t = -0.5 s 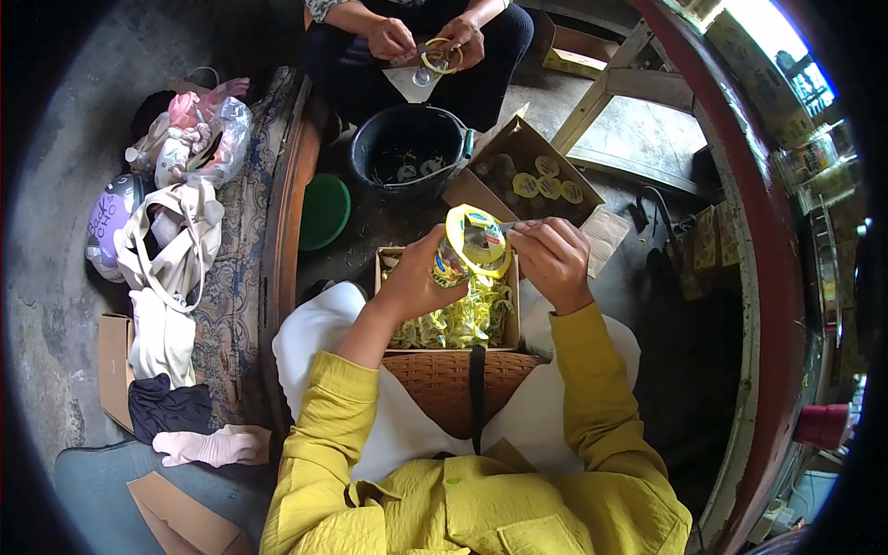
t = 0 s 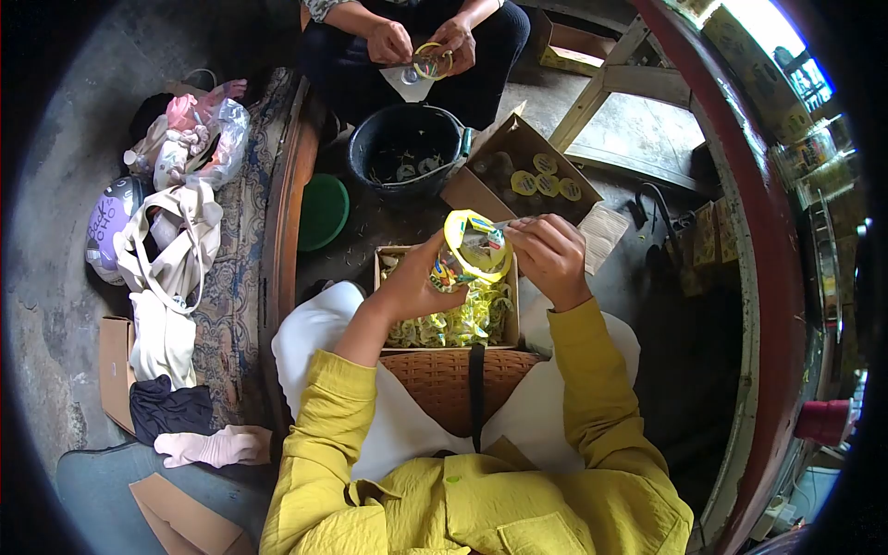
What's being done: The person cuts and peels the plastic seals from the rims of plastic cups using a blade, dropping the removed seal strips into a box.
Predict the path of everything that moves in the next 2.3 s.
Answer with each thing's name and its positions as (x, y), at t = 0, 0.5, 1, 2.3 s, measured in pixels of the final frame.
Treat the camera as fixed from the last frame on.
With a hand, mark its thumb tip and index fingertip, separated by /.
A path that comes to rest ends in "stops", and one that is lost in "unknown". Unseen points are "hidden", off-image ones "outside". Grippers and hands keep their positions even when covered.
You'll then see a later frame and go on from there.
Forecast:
clear plastic cup with yellow rim: (469, 253) (461, 259) (470, 268) (477, 269)
small metal blade: (505, 225) (506, 232) (501, 236) (500, 243)
left hand: (466, 293)/(466, 232) (457, 302)/(463, 248) (464, 317)/(476, 274) (478, 308)/(484, 256)
right hand: (517, 236)/(513, 234) (519, 247)/(512, 239) (511, 254)/(504, 246) (512, 237)/(516, 196)

